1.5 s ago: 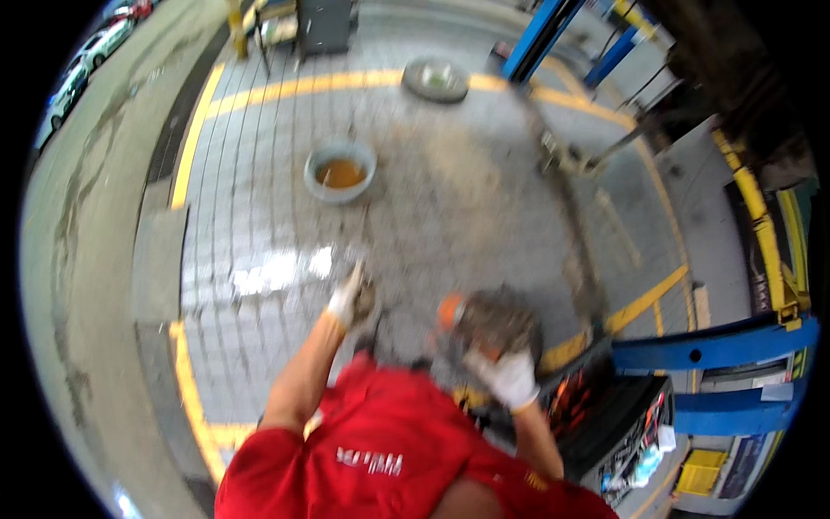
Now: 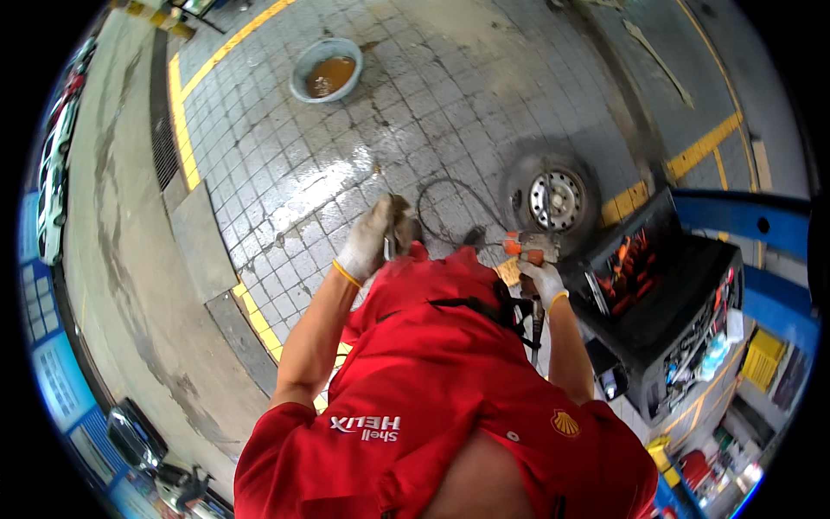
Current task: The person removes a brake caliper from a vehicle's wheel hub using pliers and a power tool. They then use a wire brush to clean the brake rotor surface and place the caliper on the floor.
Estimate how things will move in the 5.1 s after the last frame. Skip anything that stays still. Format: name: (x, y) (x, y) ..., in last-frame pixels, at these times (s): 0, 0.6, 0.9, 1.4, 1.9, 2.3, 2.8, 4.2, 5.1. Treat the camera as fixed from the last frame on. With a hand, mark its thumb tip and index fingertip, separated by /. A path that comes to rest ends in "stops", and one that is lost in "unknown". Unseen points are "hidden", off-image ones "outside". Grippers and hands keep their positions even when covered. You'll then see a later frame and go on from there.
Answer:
orange and gray pneumatic impact wrench: (532, 247) (498, 309) (495, 317) (473, 282) stops
black air hose: (451, 208) (466, 217) (467, 221) (463, 222) (475, 216) stops
silver metal socket: (390, 245) (380, 242) (375, 240) (402, 258) (457, 305) (486, 277) (525, 309) (660, 377) (619, 371)
small dark bolt: hidden hidden hidden hidden hidden hidden (527, 294) (658, 338) (602, 342)
left hand: (393, 195)/(405, 211) (374, 208)/(377, 228) (384, 215)/(386, 238) (413, 268)/(418, 251) (466, 321)/(478, 297) (481, 245)/(494, 263) (543, 276)/(537, 295) (657, 344)/(663, 336) (611, 354)/(613, 343)
right hand: (522, 262)/(522, 265) (494, 310)/(487, 319) (491, 321)/(483, 327) (494, 321)/(497, 325) (512, 310)/(505, 299) (489, 305)/(498, 285) (542, 328)/(539, 313) (658, 387)/(658, 376) (614, 361)/(608, 364)

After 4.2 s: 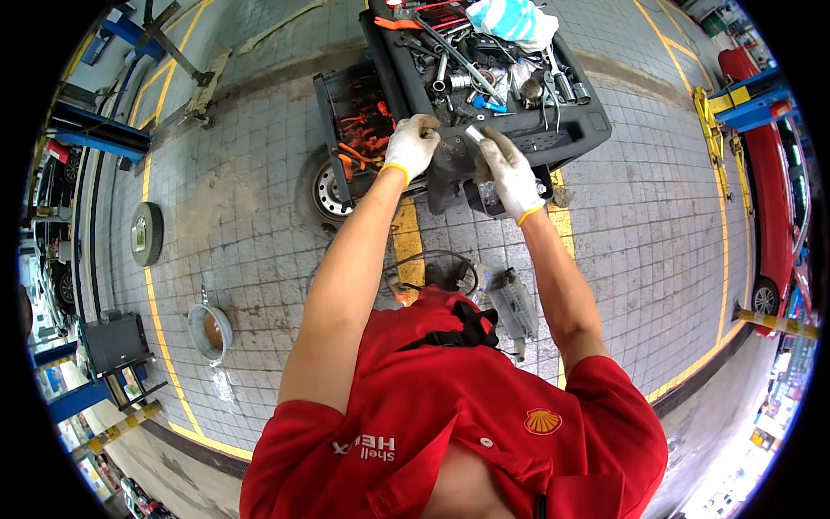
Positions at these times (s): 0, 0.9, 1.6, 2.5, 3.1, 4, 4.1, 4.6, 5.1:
silver metal socket: (475, 135) (389, 234) (261, 338) hidden hidden hidden hidden hidden hidden
small dark bolt: (427, 131) (302, 277) hidden (256, 356) (248, 347) (216, 325) hidden hidden hidden
bunch of orange and black pliers: hidden hidden hidden hidden (384, 156) (337, 169) (330, 171) (229, 204) (167, 190)
left hand: (434, 134)/(430, 121) (315, 269)/(318, 256) (252, 339)/(263, 329) (249, 340)/(256, 342) (238, 339)/(248, 345) (211, 318)/(219, 321) (187, 303)/(196, 305) (155, 287)/(160, 289) (128, 277)/(133, 275)
right hand: (486, 143)/(481, 136) (366, 244)/(375, 249) (265, 347)/(270, 333) (308, 221)/(321, 207) (383, 166)/(395, 150) (357, 163)/(378, 152) (321, 184)/(338, 180) (227, 215)/(233, 213) (166, 198)/(169, 195)

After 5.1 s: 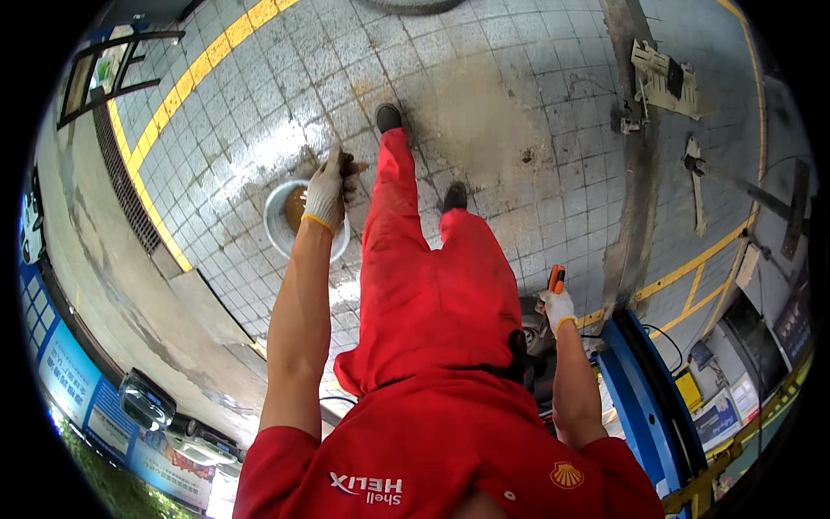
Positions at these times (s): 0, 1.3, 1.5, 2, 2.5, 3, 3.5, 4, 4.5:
bunch of orange and black pliers: (555, 282) (280, 127) (202, 85) hidden hidden hidden hidden hidden hidden
left hand: (337, 146)/(353, 157) outside outside (225, 5)/(252, 21) unknown
right hand: (543, 292)/(545, 289) (287, 111)/(297, 122) (223, 71)/(228, 84) unknown

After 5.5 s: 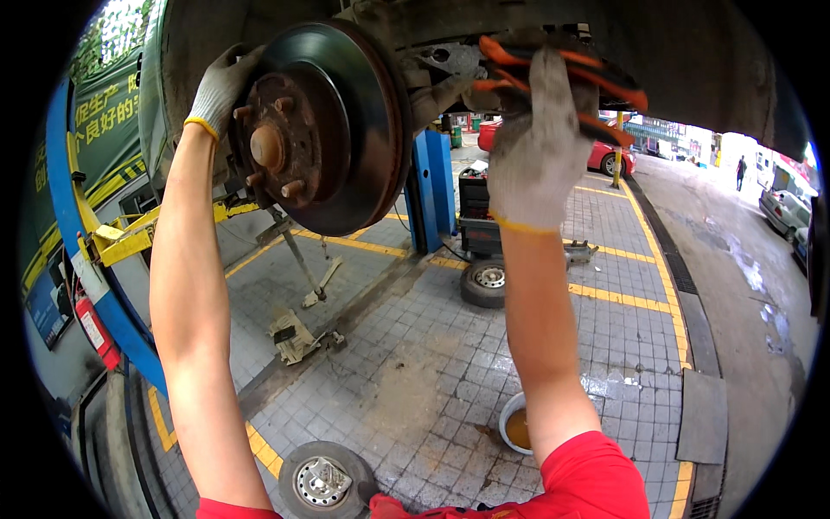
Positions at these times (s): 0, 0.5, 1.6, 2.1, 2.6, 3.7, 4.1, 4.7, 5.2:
bunch of orange and black pliers: (545, 86) (556, 50) outside outside outside outside outside (365, 3) outside
right hand: (539, 109)/(548, 57) (530, 50)/outside outside outside outside outside outside outside outside

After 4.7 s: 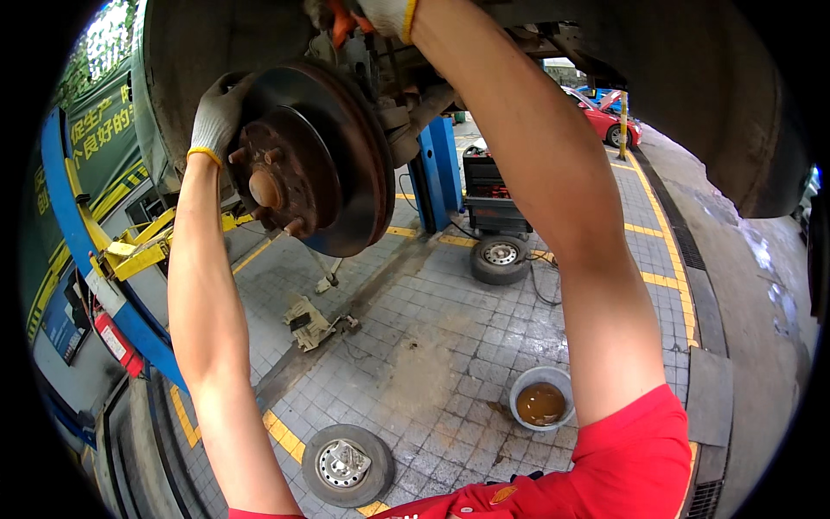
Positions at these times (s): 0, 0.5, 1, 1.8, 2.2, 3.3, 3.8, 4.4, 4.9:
bunch of orange and black pliers: (348, 26) (355, 20) (339, 27) (357, 14) hidden hidden hidden hidden (488, 125)
brake rotor with rusty hub: (307, 160) (309, 160) (321, 168) (321, 168) (321, 168) (321, 168) (321, 168) (321, 168) (365, 182)
left hand: (253, 70)/(252, 71) (251, 72)/(252, 72) (274, 7)/(262, 15) (393, 43)/(328, 39) (392, 41)/(325, 43) (389, 39)/(317, 40) (397, 33)/(322, 38) outside (409, 28)/(367, 23)

